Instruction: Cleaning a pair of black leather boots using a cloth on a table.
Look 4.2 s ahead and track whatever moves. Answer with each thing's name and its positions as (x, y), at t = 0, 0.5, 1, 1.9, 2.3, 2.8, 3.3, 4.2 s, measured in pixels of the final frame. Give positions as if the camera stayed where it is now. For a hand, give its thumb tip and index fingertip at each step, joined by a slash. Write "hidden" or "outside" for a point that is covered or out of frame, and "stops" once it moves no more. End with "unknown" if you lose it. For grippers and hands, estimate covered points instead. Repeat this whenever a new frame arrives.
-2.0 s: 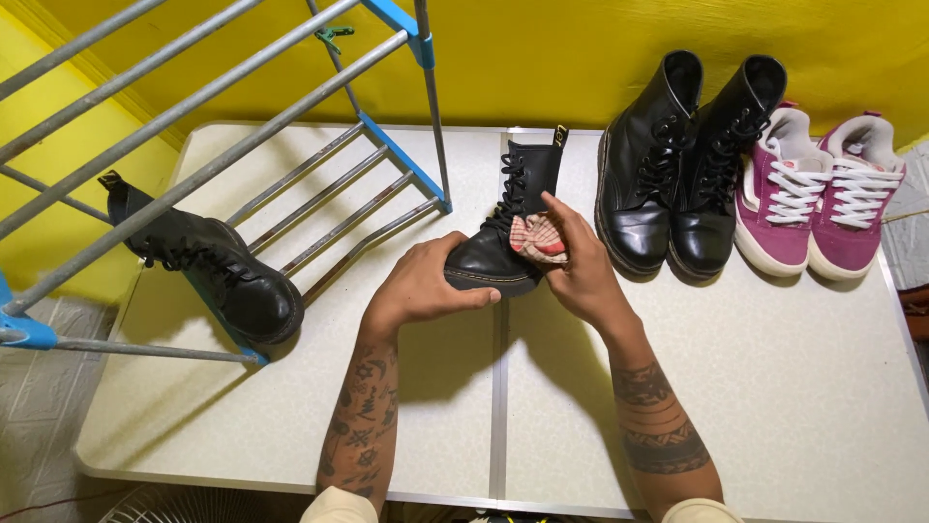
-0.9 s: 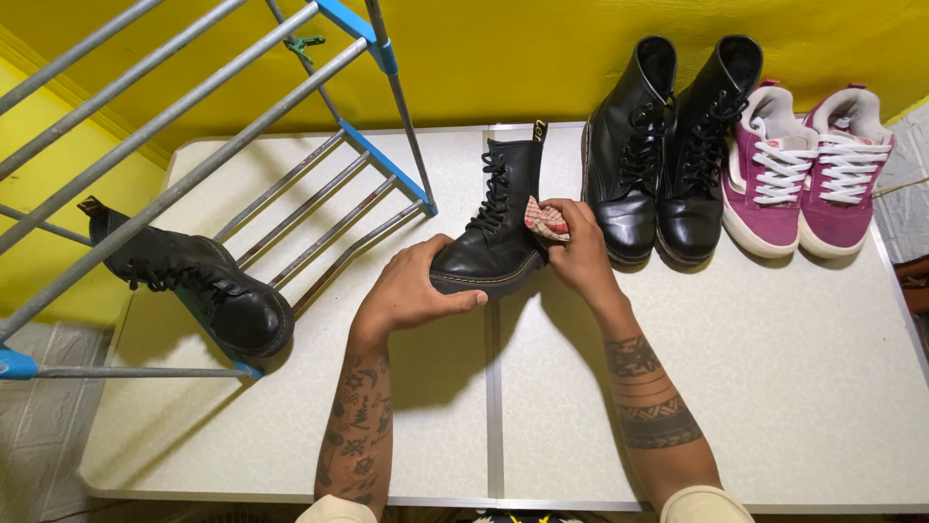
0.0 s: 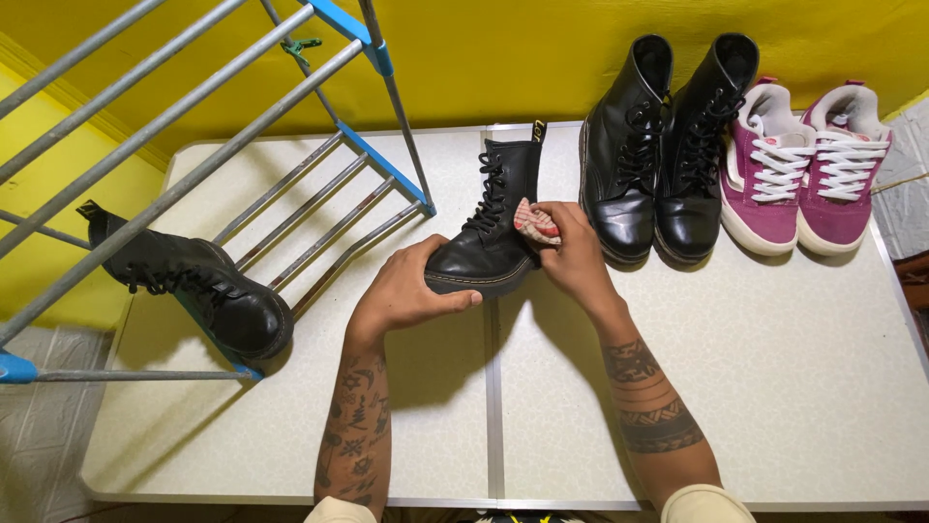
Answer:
red and white checked cloth: (536, 222) (538, 221) (507, 247) (502, 250) (542, 226) (536, 230) (511, 244) (516, 239)
right hand: (551, 242)/(537, 209) (550, 239)/(538, 206) (530, 265)/(504, 226) (527, 270)/(490, 238) (549, 237)/(537, 216) (545, 245)/(527, 221) (534, 260)/(506, 235) (534, 255)/(509, 230)

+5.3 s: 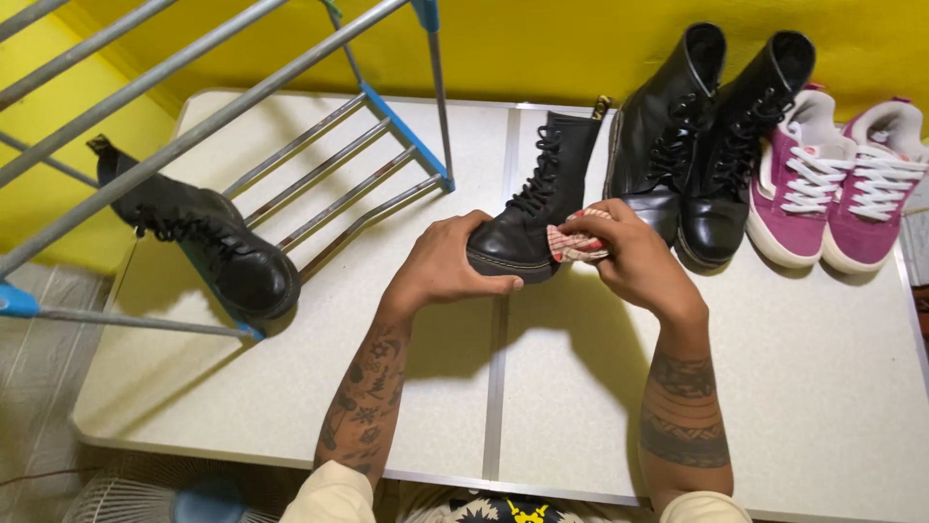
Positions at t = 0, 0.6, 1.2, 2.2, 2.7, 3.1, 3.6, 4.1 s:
red and white checked cloth: (576, 238) (543, 234) (529, 240) (559, 239) (540, 245) (555, 219) (555, 245) (531, 241)
right hand: (600, 253)/(567, 227) (560, 254)/(531, 223) (548, 264)/(517, 229) (583, 257)/(548, 230) (571, 265)/(531, 240) (560, 241)/(545, 206) (578, 258)/(545, 233) (559, 265)/(520, 236)

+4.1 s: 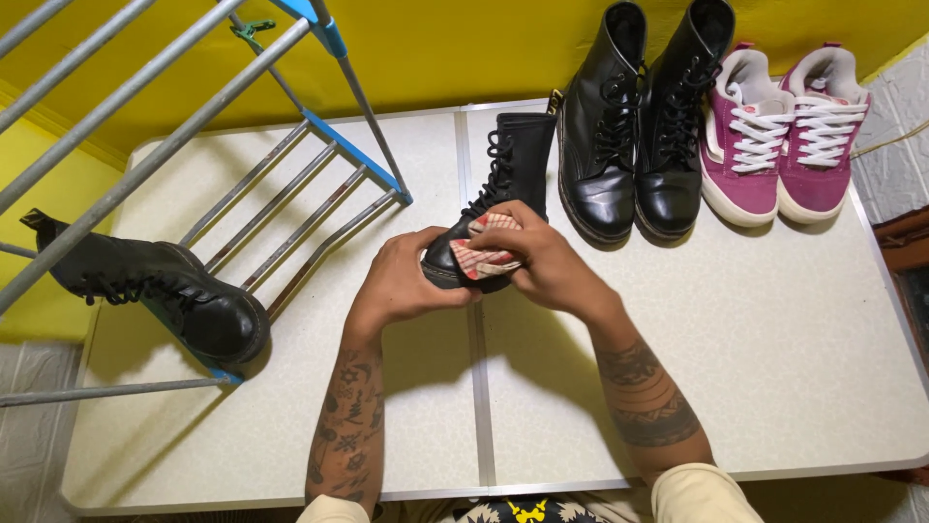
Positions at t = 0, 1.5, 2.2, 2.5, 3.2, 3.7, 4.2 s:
black leather lace-up boot: (504, 205) (487, 202) (490, 200) (484, 200) (486, 203) stops
red and white checked cloth: (485, 247) (512, 217) (504, 222) (530, 204) (514, 213) (527, 210) (497, 231)
right hand: (517, 266)/(472, 244) (528, 234)/(503, 212) (521, 238)/(492, 214) (538, 220)/(521, 194) (526, 231)/(505, 204) (546, 228)/(517, 203) (513, 249)/(488, 224)

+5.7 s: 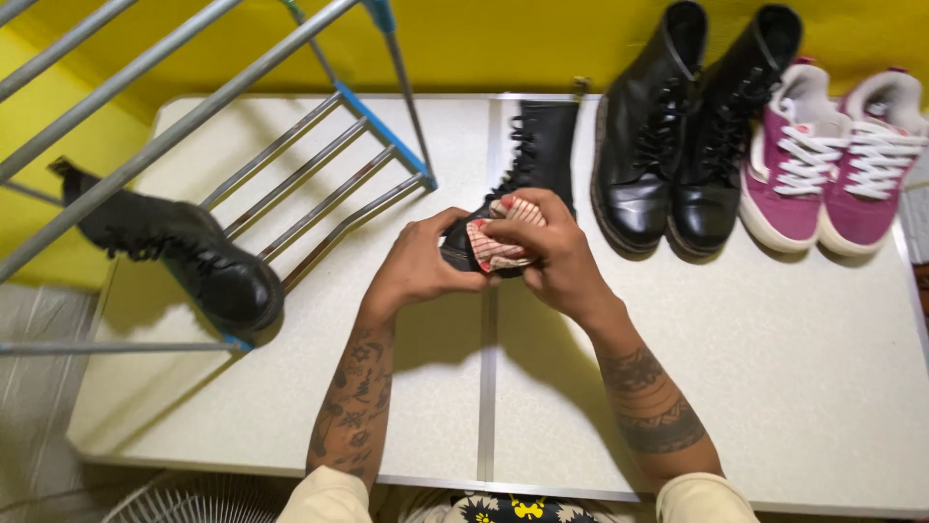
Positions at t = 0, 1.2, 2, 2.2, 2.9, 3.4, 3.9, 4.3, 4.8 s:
black leather lace-up boot: (525, 192) (537, 189) (538, 191) (535, 192) (525, 201) (500, 203) (534, 201) (542, 200) (513, 201)
red and white checked cloth: (504, 235) (502, 235) (569, 188) (536, 198) (497, 244) (548, 196) (572, 194) (521, 230) (548, 201)
left hand: (491, 282)/(476, 223) (499, 287)/(488, 228) (500, 280)/(489, 221) (498, 274)/(487, 218) (461, 274)/(466, 207) (454, 257)/(443, 201) (482, 245)/(478, 192) (480, 270)/(480, 206) (473, 262)/(453, 204)
right hand: (526, 255)/(489, 226) (516, 254)/(479, 220) (582, 210)/(568, 168) (545, 220)/(532, 186) (519, 266)/(483, 233) (540, 209)/(538, 182) (566, 206)/(566, 180) (506, 249)/(511, 217) (557, 219)/(541, 190)

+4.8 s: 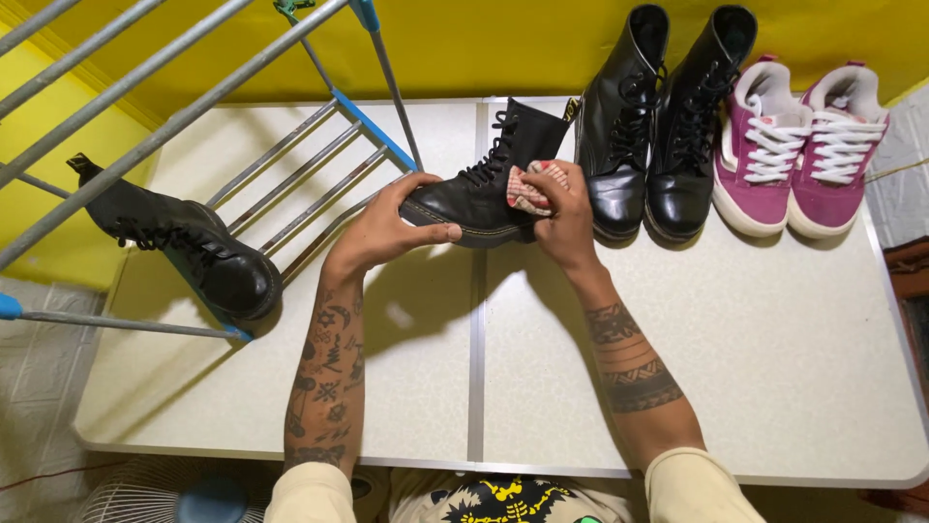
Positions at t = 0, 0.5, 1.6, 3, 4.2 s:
black leather lace-up boot: (496, 183) (481, 203) (484, 211) (482, 213) (475, 216)
red and white checked cloth: (533, 187) (502, 201) (502, 210) (500, 210) (489, 204)
left hand: (459, 238)/(442, 188) (440, 291)/(437, 222) (467, 190)/(481, 207) (466, 198)/(476, 216) (466, 201)/(468, 222)
right hand: (542, 205)/(526, 176) (515, 221)/(495, 188) (502, 243)/(508, 202) (505, 231)/(499, 202) (506, 232)/(501, 191)

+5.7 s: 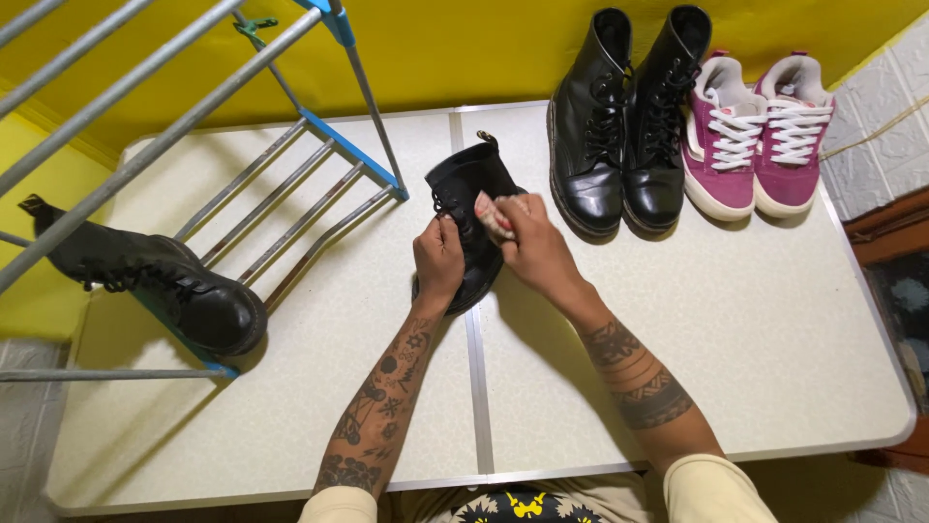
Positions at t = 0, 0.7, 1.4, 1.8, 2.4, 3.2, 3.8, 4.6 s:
red and white checked cloth: (493, 215) (483, 203) (485, 224) (474, 208) stops
right hand: (507, 238)/(500, 200) (505, 227)/(492, 190) (501, 251)/(488, 210) (490, 236)/(480, 195) stops

